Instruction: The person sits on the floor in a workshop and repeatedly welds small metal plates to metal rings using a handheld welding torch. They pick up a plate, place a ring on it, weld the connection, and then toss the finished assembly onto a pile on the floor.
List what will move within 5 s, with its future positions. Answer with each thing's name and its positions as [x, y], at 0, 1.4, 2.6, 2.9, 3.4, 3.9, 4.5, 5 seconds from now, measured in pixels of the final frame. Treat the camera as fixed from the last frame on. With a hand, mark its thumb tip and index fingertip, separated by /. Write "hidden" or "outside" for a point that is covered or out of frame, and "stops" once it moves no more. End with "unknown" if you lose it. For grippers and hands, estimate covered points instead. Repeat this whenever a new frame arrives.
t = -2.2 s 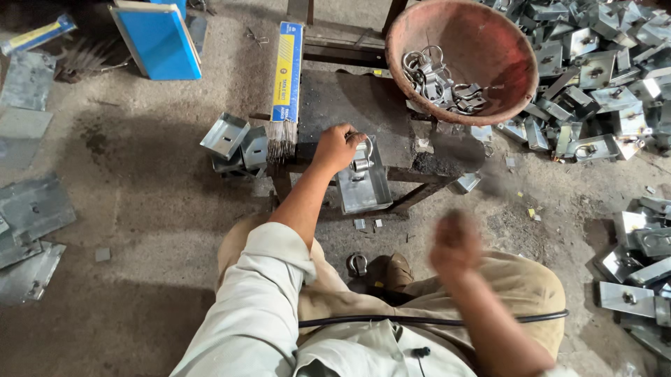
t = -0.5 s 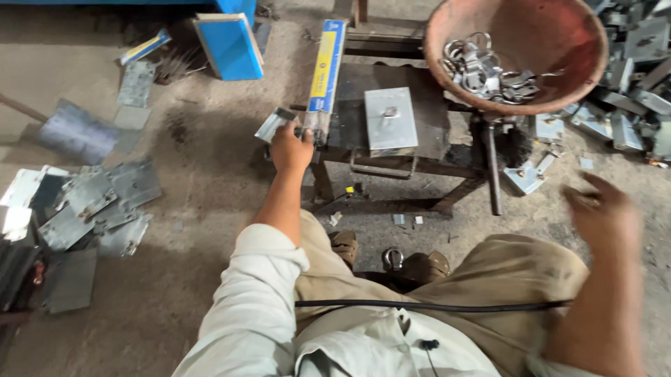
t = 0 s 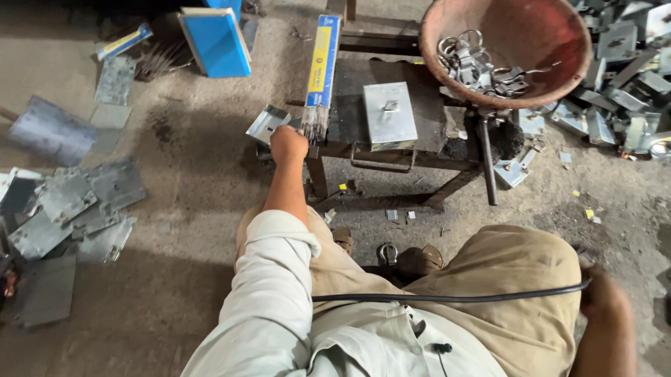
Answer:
black welding electrode holder with cable: [587, 267] [520, 177] [493, 176] [494, 179] [505, 178] [500, 185] [542, 176] [537, 178]
thin welding rod: hidden [309, 167] [458, 168] [461, 178] [454, 154] [463, 122] [501, 110] [492, 114]
left hand: [301, 130]/[295, 133] [313, 206]/[300, 202] [430, 192]/[432, 179] [431, 200]/[439, 186] [407, 171]/[414, 163] [415, 104]/[409, 96] [391, 105]/[388, 99] [395, 101]/[395, 96]
right hand: [569, 262]/[554, 259] [493, 192]/[514, 164] [491, 200]/[488, 192] [489, 200]/[490, 186] [499, 191]/[504, 173] [496, 194]/[490, 175] [524, 176]/[540, 171] [514, 183]/[538, 165]

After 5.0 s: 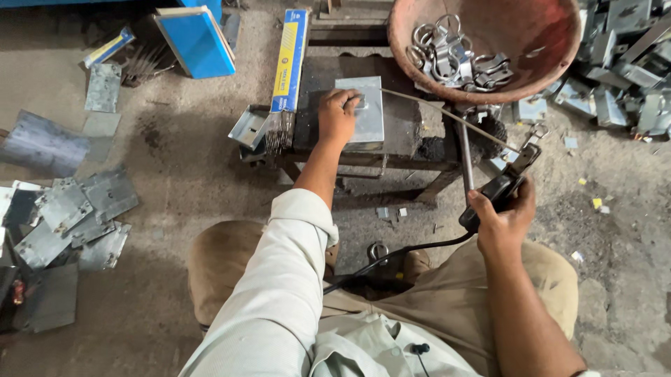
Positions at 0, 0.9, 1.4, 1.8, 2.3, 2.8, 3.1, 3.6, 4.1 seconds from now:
black welding electrode holder with cable: [501, 186] [493, 194] [489, 195] stops
thin welding rod: [451, 115] [437, 125] [433, 127] [433, 128] [432, 127] [437, 128] stops
right hand: [475, 194]/[504, 171] [469, 201]/[498, 177] [463, 202]/[494, 175] [464, 204]/[492, 179] [464, 204]/[493, 177] [466, 201]/[492, 176] [464, 201]/[491, 175] stops

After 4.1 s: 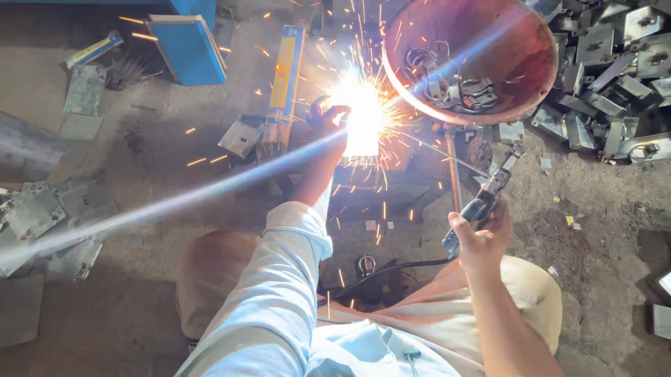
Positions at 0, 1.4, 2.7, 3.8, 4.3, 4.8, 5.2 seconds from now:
shallow metal tray plate: [358, 129] [358, 129] [354, 127] [331, 116] [361, 120] [346, 144] [347, 145]
black welding electrode holder with cable: [478, 209] [485, 206] [495, 205] [512, 201] [517, 204] [489, 208] [487, 210]
thin welding rod: [432, 148] [435, 140] [471, 137] [489, 114] [493, 126] [426, 151] [430, 159]
left hand: [349, 116]/[348, 112] [345, 112]/[344, 110] [336, 109]/[331, 101] [299, 150]/[357, 145] [338, 144]/[324, 117] [316, 178]/[309, 123] [314, 175]/[310, 124]
right hand: [455, 217]/[483, 189] [469, 208]/[487, 184] [488, 203]/[501, 184] [518, 195]/[515, 186] [518, 201]/[524, 183] [476, 212]/[489, 187] [470, 216]/[486, 189]

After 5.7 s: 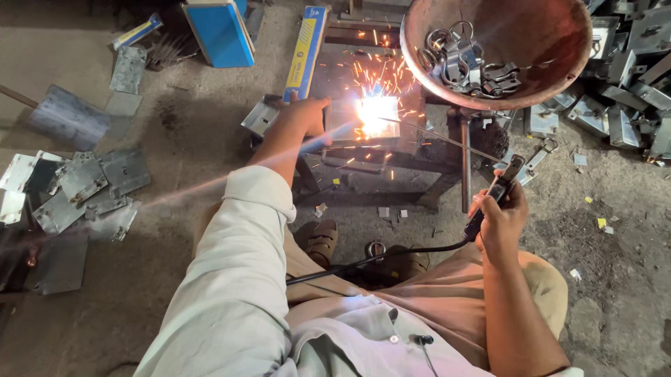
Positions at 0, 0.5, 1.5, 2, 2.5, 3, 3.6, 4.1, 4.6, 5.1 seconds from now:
black welding electrode holder with cable: [496, 195] [485, 186] [308, 69] [211, 168] [188, 166] [203, 183] [209, 182] [209, 178] [203, 181] [190, 177]
thin welding rod: [442, 138] [443, 141] [362, 148] [312, 152] [298, 154] [294, 165] [303, 156] stops
left hand: [328, 147]/[326, 99] [328, 146]/[327, 97] [358, 188]/[355, 174] [364, 233]/[371, 215] [349, 228]/[359, 220] [347, 227]/[356, 222] [348, 226]/[354, 221] [349, 229]/[353, 223] stops
right hand: [482, 197]/[494, 173] [475, 199]/[490, 172] [420, 205]/[449, 174] [306, 243]/[314, 206] [290, 228]/[295, 191] [289, 229]/[295, 195] [297, 232]/[305, 196] [304, 230]/[315, 193] stops

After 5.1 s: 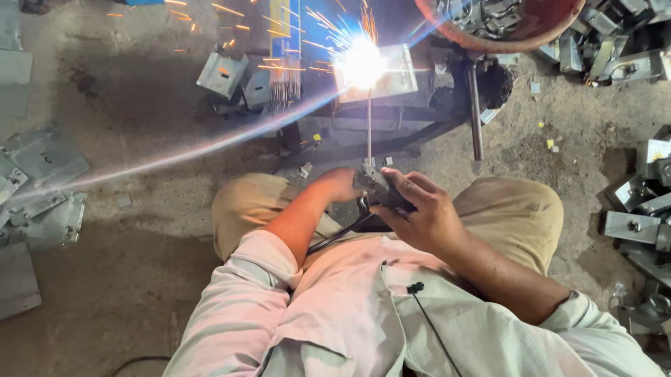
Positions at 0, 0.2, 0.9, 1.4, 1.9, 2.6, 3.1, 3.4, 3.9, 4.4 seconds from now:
shallow metal tray plate: [374, 72] [374, 72] [374, 72] [377, 70] [435, 76] hidden hidden hidden hidden hidden
black welding electrode holder with cable: [382, 191] [378, 199] [512, 165] [645, 211] outside outside outside hidden hidden hidden
left hand: [364, 195]/[365, 185] [363, 197]/[363, 186] [366, 186]/[366, 171] [340, 112]/[341, 41] [445, 93]/[463, 16] [569, 171]/[579, 128] [294, 153]/[287, 146] [269, 160]/[266, 154] [277, 146]/[267, 144] [264, 119]/[255, 110]
right hand: [375, 210]/[385, 167] [377, 212]/[387, 168] [520, 159]/[512, 133] [576, 215]/[555, 214] [532, 226]/[528, 243] [557, 251]/[547, 260] [557, 166]/[546, 180] [444, 132]/[451, 130] [341, 138]/[349, 102] [342, 144]/[350, 107]

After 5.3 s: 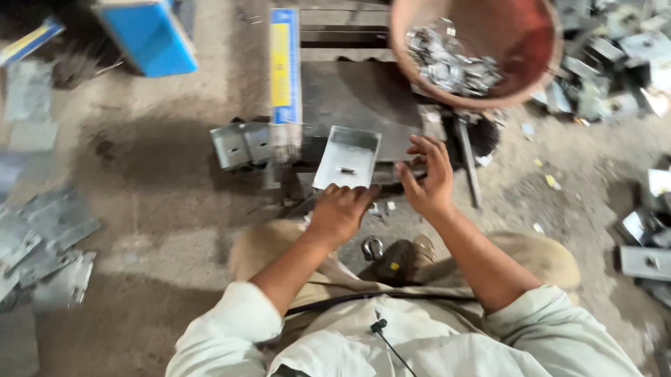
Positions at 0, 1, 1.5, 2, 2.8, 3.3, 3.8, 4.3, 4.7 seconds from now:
ball-peen hammer: [467, 155] [467, 155] [467, 155] [466, 142] [462, 149] [457, 156] [402, 182] [468, 148] [472, 154]
shallow metal tray plate: [347, 160] [371, 161] [371, 161] [371, 161] [371, 161] [372, 166] [367, 162] [404, 122] [390, 127]
metal ring with clip: hidden hidden [449, 83] [361, 138] [365, 143] [364, 145] [360, 147] [379, 92] [378, 125]
left hand: [359, 207]/[370, 188] [463, 87]/[444, 76] [433, 79]/[436, 81] [367, 123]/[362, 122] [369, 127]/[360, 128] [364, 128]/[357, 126] [353, 132]/[350, 126] [382, 132]/[380, 132] [383, 153]/[381, 140]
right hand: [403, 167]/[416, 141] [421, 191]/[421, 179] [440, 169]/[440, 163] [462, 180]/[469, 157] [553, 187]/[563, 170] [454, 205]/[460, 188] [414, 209]/[422, 184] [477, 179]/[480, 159] [485, 178]/[491, 162]

